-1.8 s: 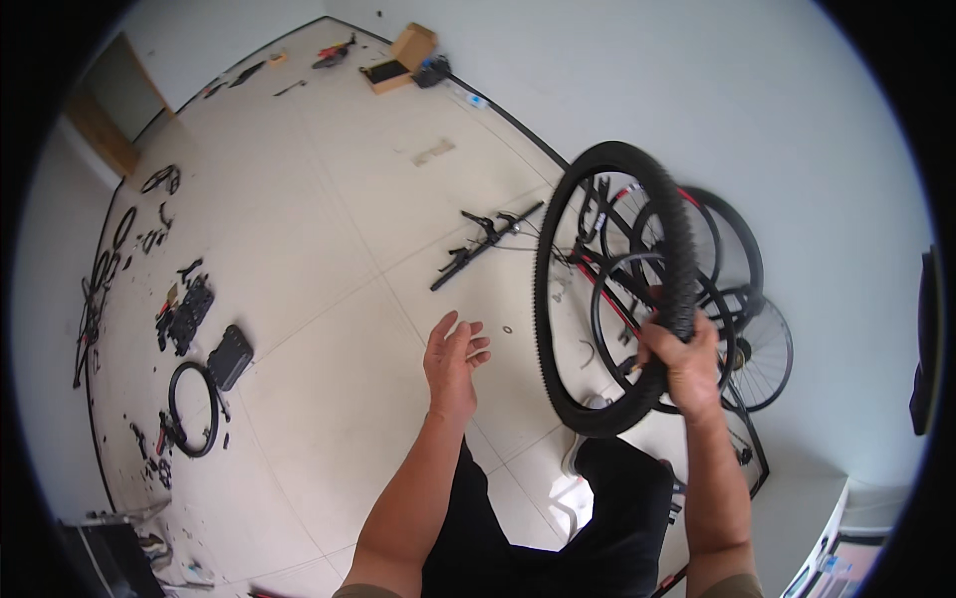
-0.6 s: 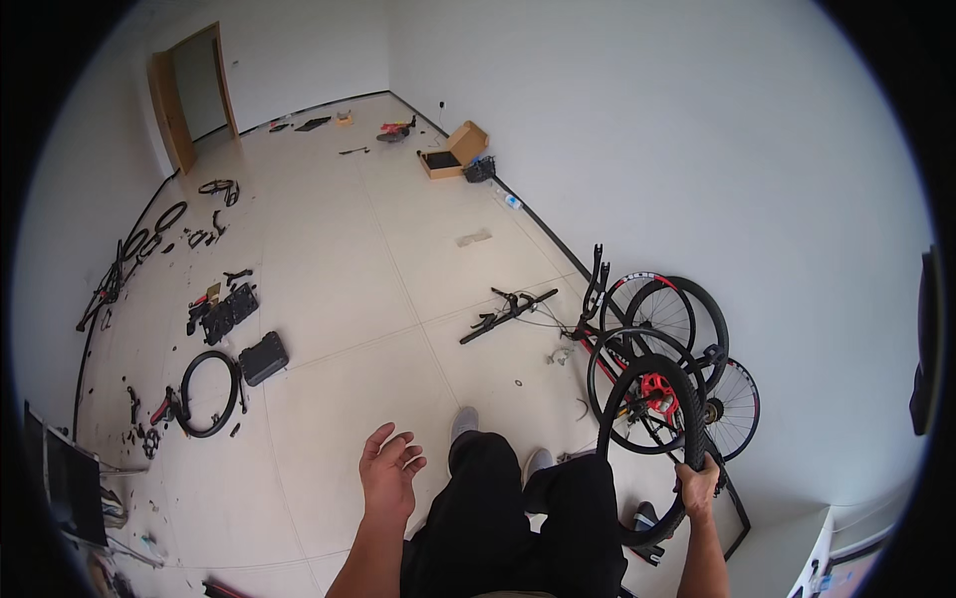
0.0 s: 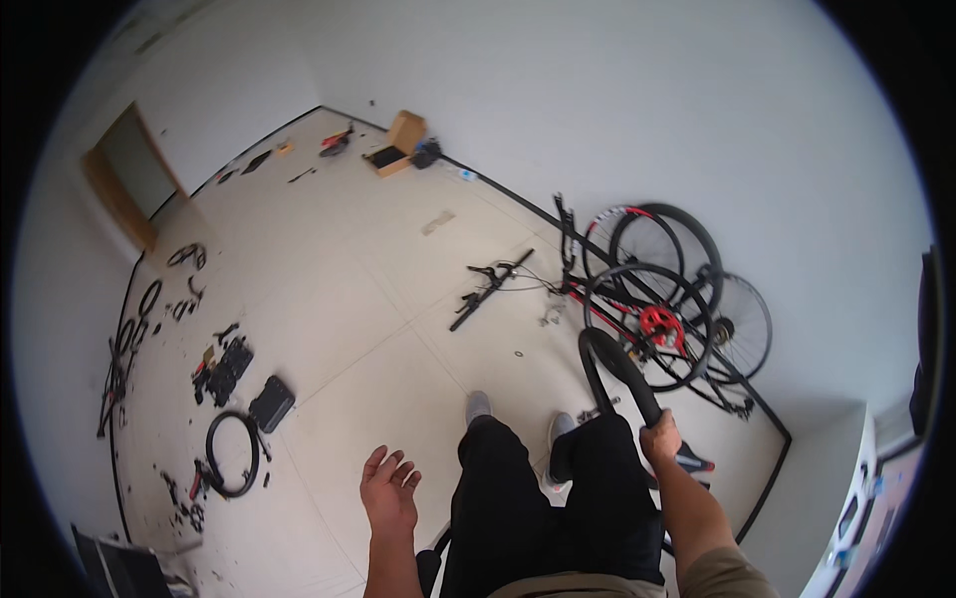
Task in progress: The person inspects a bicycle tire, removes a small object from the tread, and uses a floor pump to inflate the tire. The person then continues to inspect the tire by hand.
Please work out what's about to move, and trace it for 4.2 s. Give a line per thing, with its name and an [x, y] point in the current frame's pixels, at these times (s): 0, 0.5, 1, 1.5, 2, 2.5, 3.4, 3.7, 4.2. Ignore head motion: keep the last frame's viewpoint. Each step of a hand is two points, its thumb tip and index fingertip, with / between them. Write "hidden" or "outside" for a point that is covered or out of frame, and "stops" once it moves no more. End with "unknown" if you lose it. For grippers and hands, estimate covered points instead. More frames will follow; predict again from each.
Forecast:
black knobby bicycle tire: [624, 396] [627, 401] [625, 380] [625, 381] [630, 380] [630, 386] [651, 421] [649, 434] [654, 438]
left hand: [392, 459]/[385, 449] [373, 448]/[367, 437] [377, 452]/[374, 442] [403, 448]/[396, 436] [403, 446]/[397, 434] [394, 444]/[389, 432] [384, 446]/[372, 433] stops
right hand: [648, 428]/[659, 418] [630, 427]/[643, 419] [644, 422]/[656, 414] [648, 426]/[662, 416] [653, 428]/[667, 420] [647, 437]/[660, 431] [679, 440]/[686, 429] [673, 450]/[681, 441] [682, 457]/[693, 445]

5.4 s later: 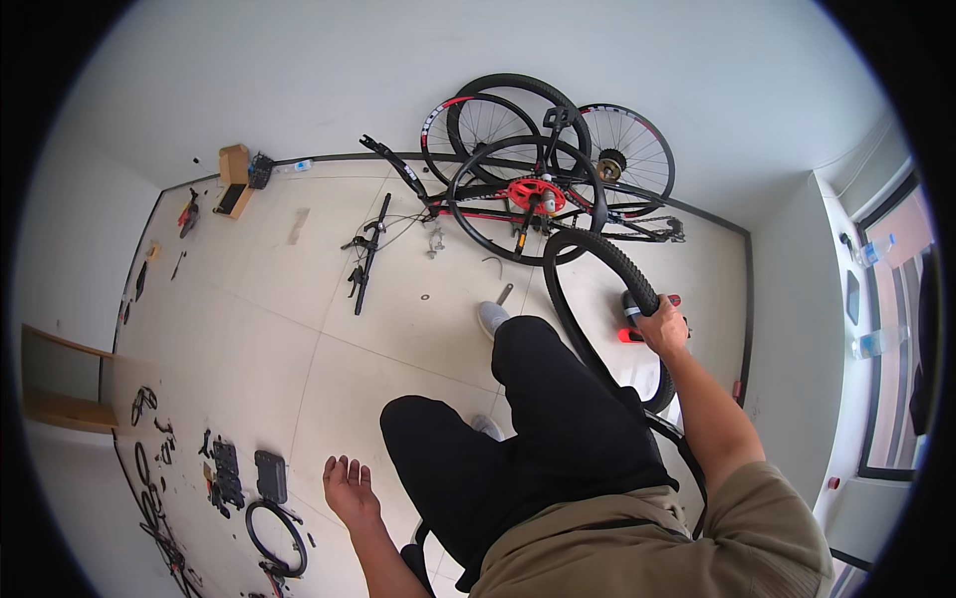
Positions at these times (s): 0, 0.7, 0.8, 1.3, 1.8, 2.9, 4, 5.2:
black knobby bicycle tire: [609, 318] [605, 310] [604, 309] [607, 302] [603, 300] stops
left hand: [338, 463]/[331, 456] [346, 461]/[340, 456] [343, 461]/[334, 454] [342, 475]/[317, 466] [363, 466]/[341, 454] [366, 466]/[349, 456] [355, 474]/[330, 460] [346, 475]/[327, 461]

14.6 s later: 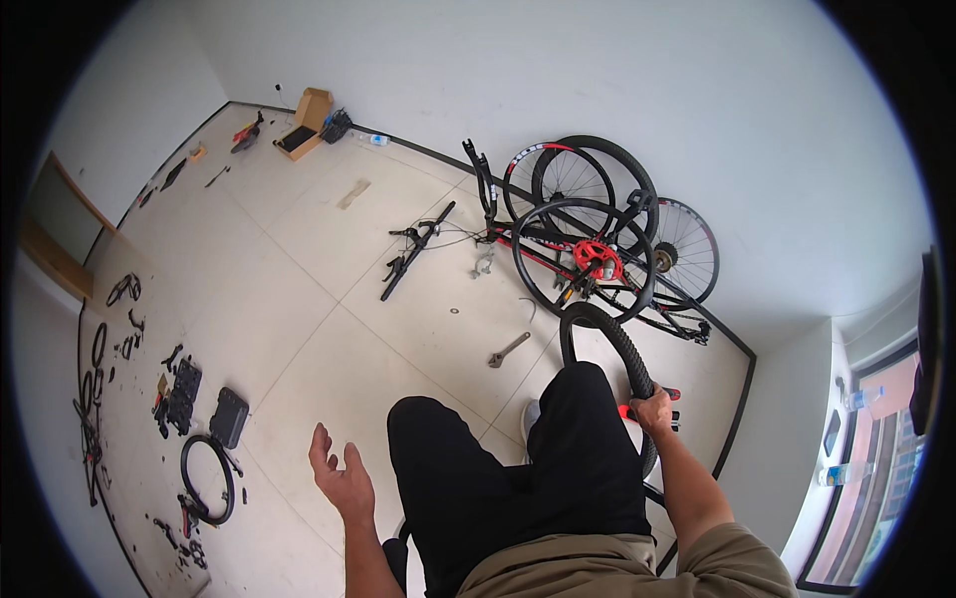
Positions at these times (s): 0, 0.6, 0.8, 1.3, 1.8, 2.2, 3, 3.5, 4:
black knobby bicycle tire: [609, 380] [619, 372] [624, 356] [531, 226] [497, 341] [483, 357] [484, 358] [485, 360] [472, 333]
left hand: [347, 448]/[318, 425] [360, 443]/[335, 421] [362, 446]/[337, 425] [379, 436]/[355, 418] [378, 440]/[358, 422] [367, 445]/[349, 425] [368, 443]/[351, 424] stops
right hand: [636, 402]/[644, 388] [650, 384]/[657, 380] [658, 348]/[664, 342] [590, 207]/[598, 203] [521, 352]/[530, 346] [517, 391]/[528, 384] [511, 391]/[532, 363] [496, 358]/[508, 349] [506, 349]/[520, 344]

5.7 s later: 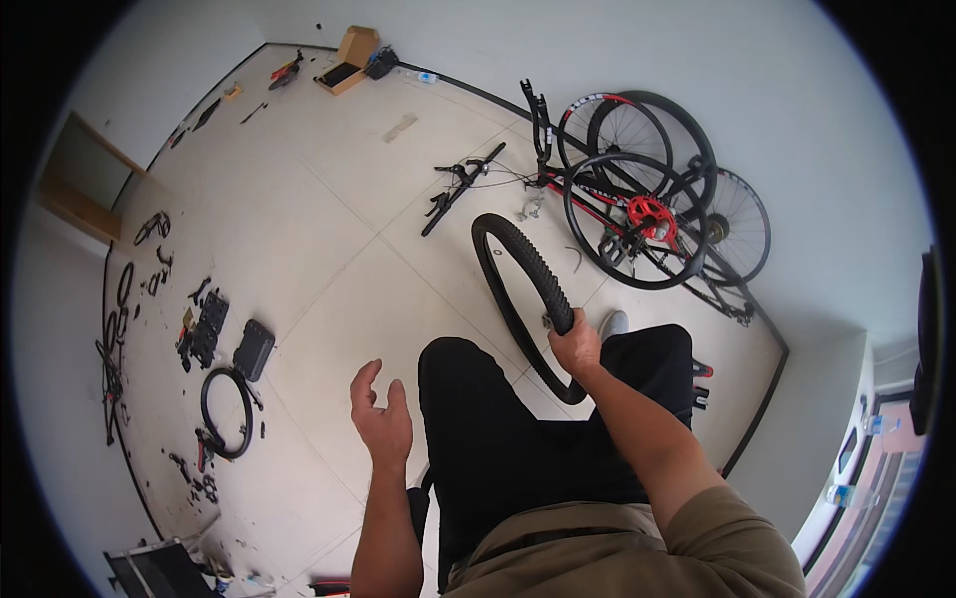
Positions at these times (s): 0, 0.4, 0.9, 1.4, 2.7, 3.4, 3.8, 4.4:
black knobby bicycle tire: [529, 306] [520, 287] [511, 288] [507, 294] [519, 316] [521, 317] [521, 312] [517, 310]
left hand: [395, 385]/[377, 363] [434, 355]/[420, 330] [525, 326]/[524, 319] [524, 333]/[516, 326] [514, 327]/[516, 332] [522, 330]/[519, 332] [528, 347]/[521, 344] [518, 336]/[509, 337]
right hand: [554, 331]/[568, 318] [546, 339]/[559, 325] [530, 350]/[542, 333] [520, 353]/[539, 329] [533, 338]/[540, 337] [535, 331]/[540, 334] [533, 326]/[537, 332] [527, 349]/[526, 343]

